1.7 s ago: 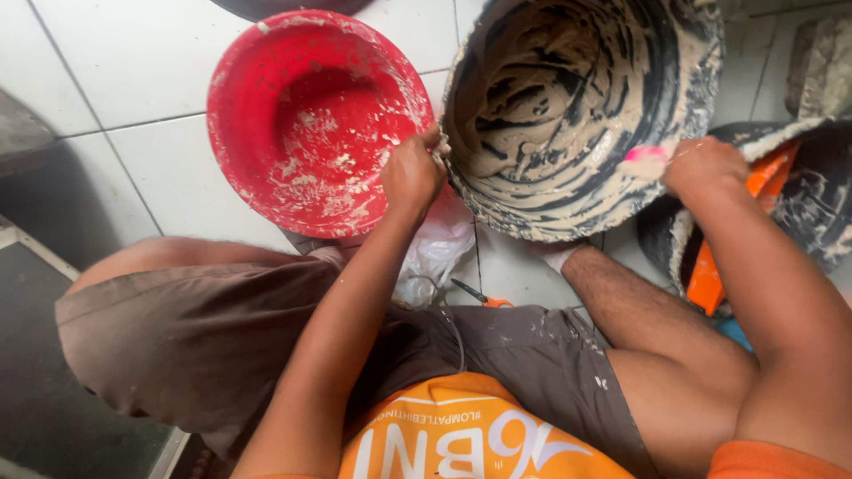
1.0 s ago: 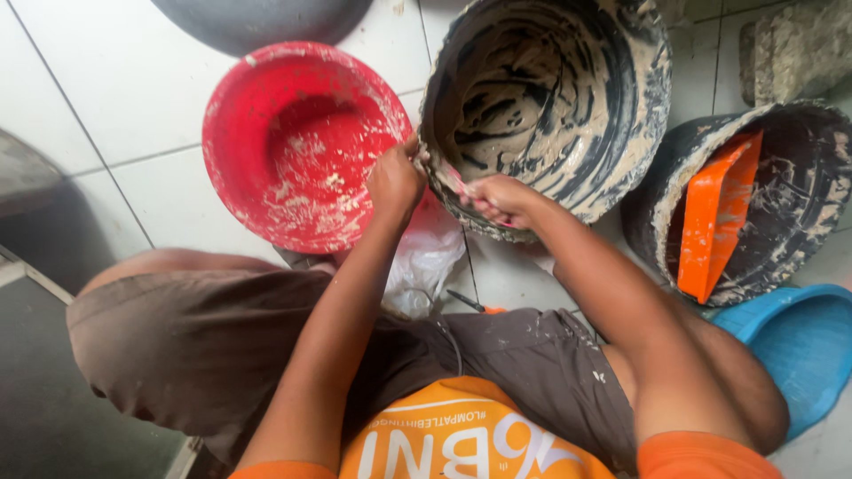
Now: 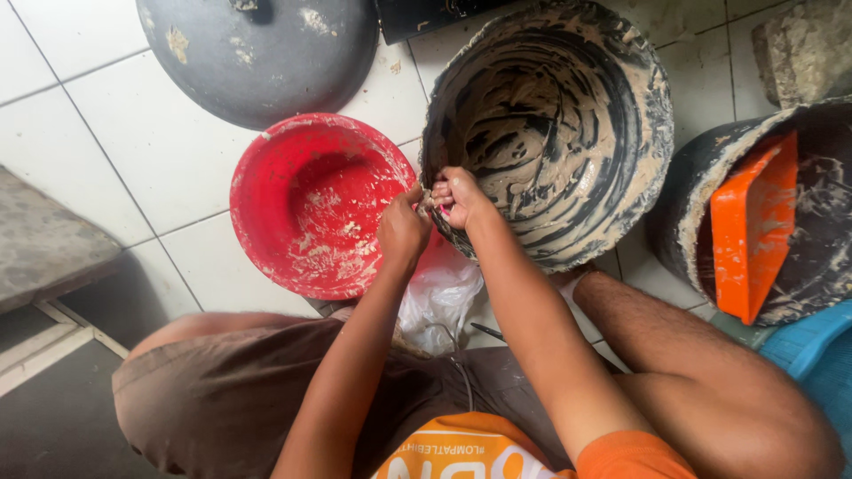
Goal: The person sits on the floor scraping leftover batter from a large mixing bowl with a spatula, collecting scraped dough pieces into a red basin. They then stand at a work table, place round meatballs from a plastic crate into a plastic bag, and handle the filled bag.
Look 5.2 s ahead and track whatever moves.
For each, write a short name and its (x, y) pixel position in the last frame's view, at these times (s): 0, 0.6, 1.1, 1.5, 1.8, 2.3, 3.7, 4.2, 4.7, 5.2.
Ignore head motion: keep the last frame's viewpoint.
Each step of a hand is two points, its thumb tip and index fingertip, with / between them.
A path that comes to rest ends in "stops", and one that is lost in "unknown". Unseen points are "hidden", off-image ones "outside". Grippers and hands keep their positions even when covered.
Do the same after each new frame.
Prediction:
pink spatula: (441, 200) (580, 89) (653, 103) (640, 201) (612, 214) (603, 196) (561, 98) (454, 200) (451, 116) (598, 84)
large black mixing bowl with batter: (546, 136) (547, 149) (550, 145) (550, 161) (552, 158) (556, 162) (546, 146) (545, 139) (550, 149) (545, 148)
left hand: (425, 203)/(418, 182) (418, 219)/(419, 190) (425, 203)/(422, 180) (425, 201)/(428, 172) (431, 195)/(433, 170) (433, 200)/(435, 169) (420, 200)/(422, 171) (424, 199)/(425, 175) (421, 212)/(424, 184) (412, 215)/(416, 189)
right hand: (430, 157)/(436, 166) (572, 59)/(575, 73) (672, 130)/(680, 128) (682, 233)/(681, 222) (634, 228)/(646, 224) (628, 202)/(635, 201) (557, 105)/(539, 120) (440, 179)/(444, 192) (443, 90)/(447, 108) (610, 63)/(596, 71)

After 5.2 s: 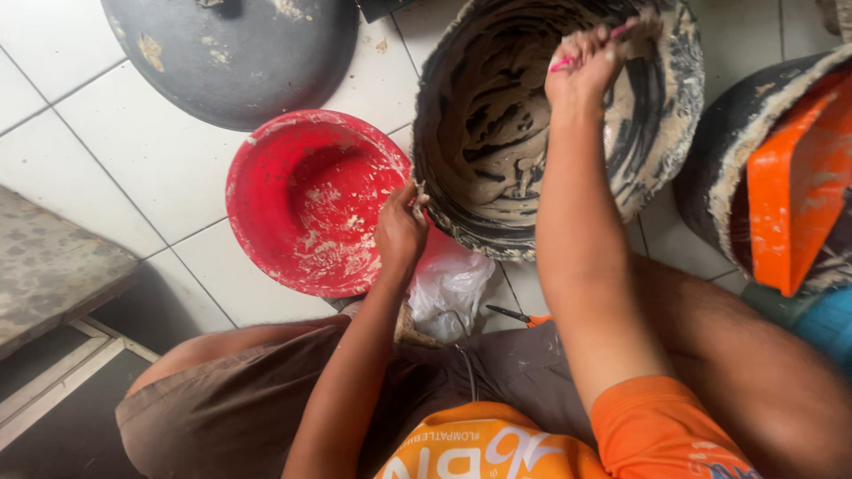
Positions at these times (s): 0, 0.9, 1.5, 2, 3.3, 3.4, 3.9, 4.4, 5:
pink spatula: (612, 36) (654, 55) (539, 218) (607, 74) (536, 211) (500, 212) (448, 159) (498, 146) (558, 131)
large black mixing bowl with batter: (554, 117) (567, 111) (564, 102) (561, 111) (562, 119) stops
left hand: (416, 203)/(418, 175) (442, 190)/(439, 167) (446, 183)/(446, 154) (438, 179)/(438, 151) (438, 182)/(438, 155) (435, 182)/(435, 156) (425, 188)/(424, 162) (420, 197)/(421, 167) (427, 188)/(429, 159)
right hand: (625, 9)/(609, 21) (678, 64)/(689, 59) (558, 226)/(568, 233) (581, 107)/(572, 113) (545, 222)/(563, 225) (493, 215)/(521, 226) (425, 121)/(429, 136) unknown

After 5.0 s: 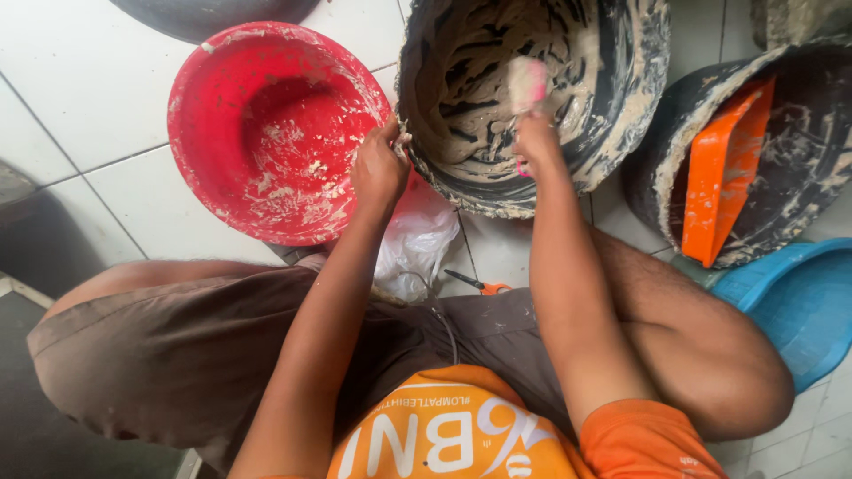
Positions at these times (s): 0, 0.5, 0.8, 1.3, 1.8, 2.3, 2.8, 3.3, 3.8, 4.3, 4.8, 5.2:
pink spatula: (527, 101) (667, 57) (668, 92) (577, 194) (434, 145) (440, 28) (527, 78) (439, 146) (421, 142) (419, 40) (557, 69) (516, 119)
left hand: (398, 138)/(402, 108) (409, 132)/(410, 107) (415, 133)/(411, 102) (423, 134)/(420, 94) (413, 131)/(410, 95) (408, 146)/(407, 109) (401, 144)/(403, 107) (398, 136)/(399, 106) (398, 140)/(398, 118) (396, 143)/(400, 112) (411, 125)/(401, 96) (320, 80)/(293, 25)
right hand: (524, 99)/(521, 98) (692, 80)/(706, 75) (692, 119)/(706, 92) (594, 199)/(613, 194) (417, 109)/(432, 140) outside/(436, 16) (542, 53)/(518, 66) (435, 154)/(437, 162) (395, 111)/(408, 135) (399, 3)/(407, 40) (576, 52)/(557, 57) (503, 129)/(503, 119)

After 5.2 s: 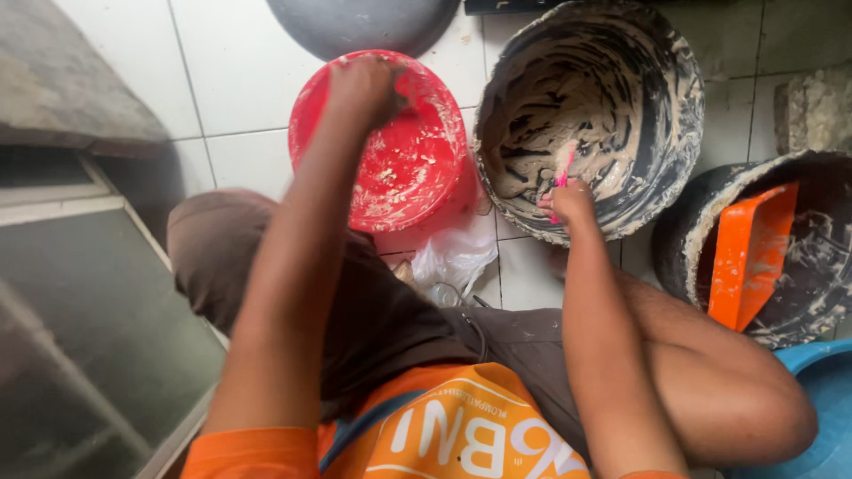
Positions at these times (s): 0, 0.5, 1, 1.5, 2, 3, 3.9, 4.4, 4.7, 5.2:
pink spatula: (563, 173) (522, 189) (510, 183) stops
white plastic bag: (453, 262) (453, 262) (446, 268) (449, 274) (457, 278) (449, 230) (507, 205) (443, 272) stops
left hand: (414, 103)/(406, 61) (361, 120)/(361, 78) (370, 162)/(379, 108) (374, 165)/(411, 120) (446, 197)/(458, 156) (455, 174)/(465, 112) (504, 231)/(525, 172) (520, 287)/(510, 212) (495, 315)/(486, 257) (277, 346)/(266, 325)
right hand: (548, 185)/(550, 177) (520, 195)/(525, 171) (455, 268)/(441, 230) (457, 249)/(458, 249) (443, 260)/(434, 251) (487, 227)/(475, 208) (536, 236)/(537, 197) (532, 300)/(545, 245) (532, 309)/(535, 266) outside

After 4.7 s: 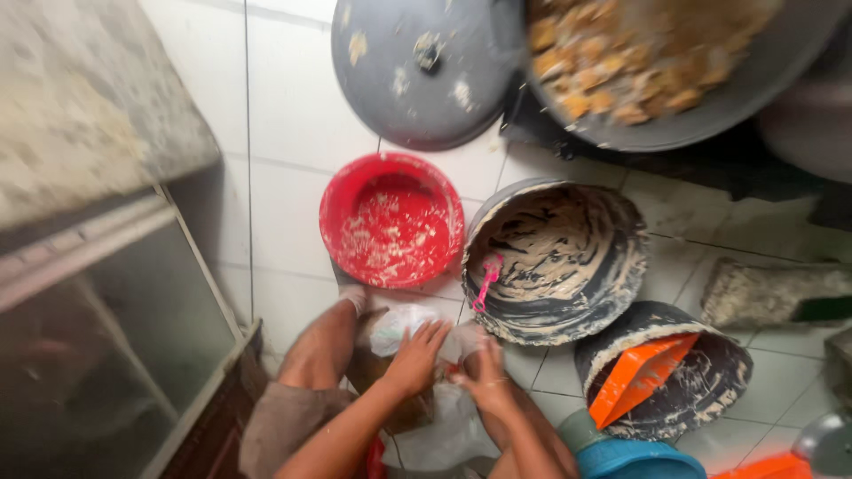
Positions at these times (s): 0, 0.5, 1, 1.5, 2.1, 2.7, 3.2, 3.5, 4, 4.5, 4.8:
left hand: (442, 367)/(450, 322) (278, 364)/(272, 341) outside/(242, 469) outside outside outside outside outside outside outside outside
right hand: (472, 364)/(488, 328) (851, 177)/(767, 181) (745, 237)/(677, 234) (550, 353)/(531, 321) (398, 436)/(396, 397) outside (379, 452)/(373, 431) outside/(337, 468) outside outside outside

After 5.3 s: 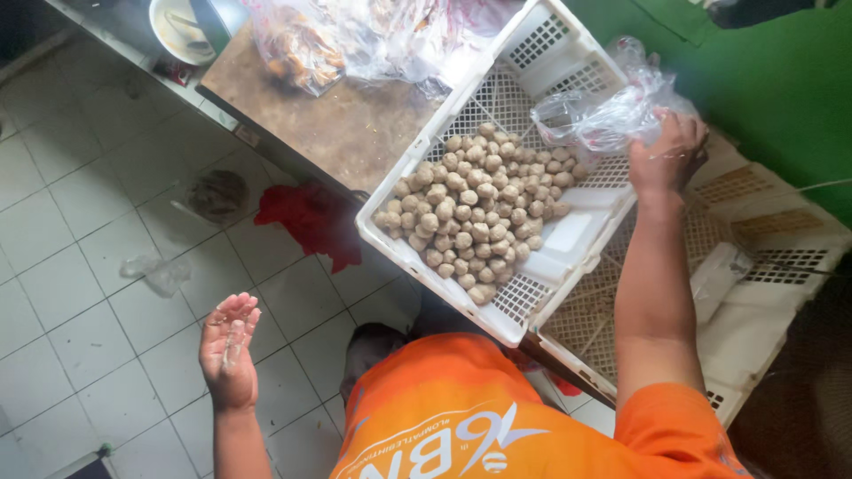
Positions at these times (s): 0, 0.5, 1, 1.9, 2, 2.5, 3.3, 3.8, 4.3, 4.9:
clear plastic bag with red print: (632, 109) (701, 139) (487, 234) (440, 261) (439, 273) (468, 268) (474, 259) (466, 249) (368, 362) (359, 313)
left hand: (238, 323)/(234, 301) (267, 190)/(269, 165) (456, 224)/(474, 181) (447, 282)/(480, 248) (425, 288)/(460, 260) (426, 217)/(449, 206) (437, 273)/(434, 260) (417, 250)/(422, 264) (320, 351)/(369, 318) (367, 298)/(379, 301)
right hand: (641, 137)/(666, 107) (756, 203)/(775, 196) (557, 278)/(563, 277) (417, 285)/(447, 265) (421, 296)/(447, 275) (493, 333)/(496, 339) (449, 288)/(488, 274) (486, 285)/(503, 263) (391, 407)/(410, 351) (469, 265)/(476, 257)

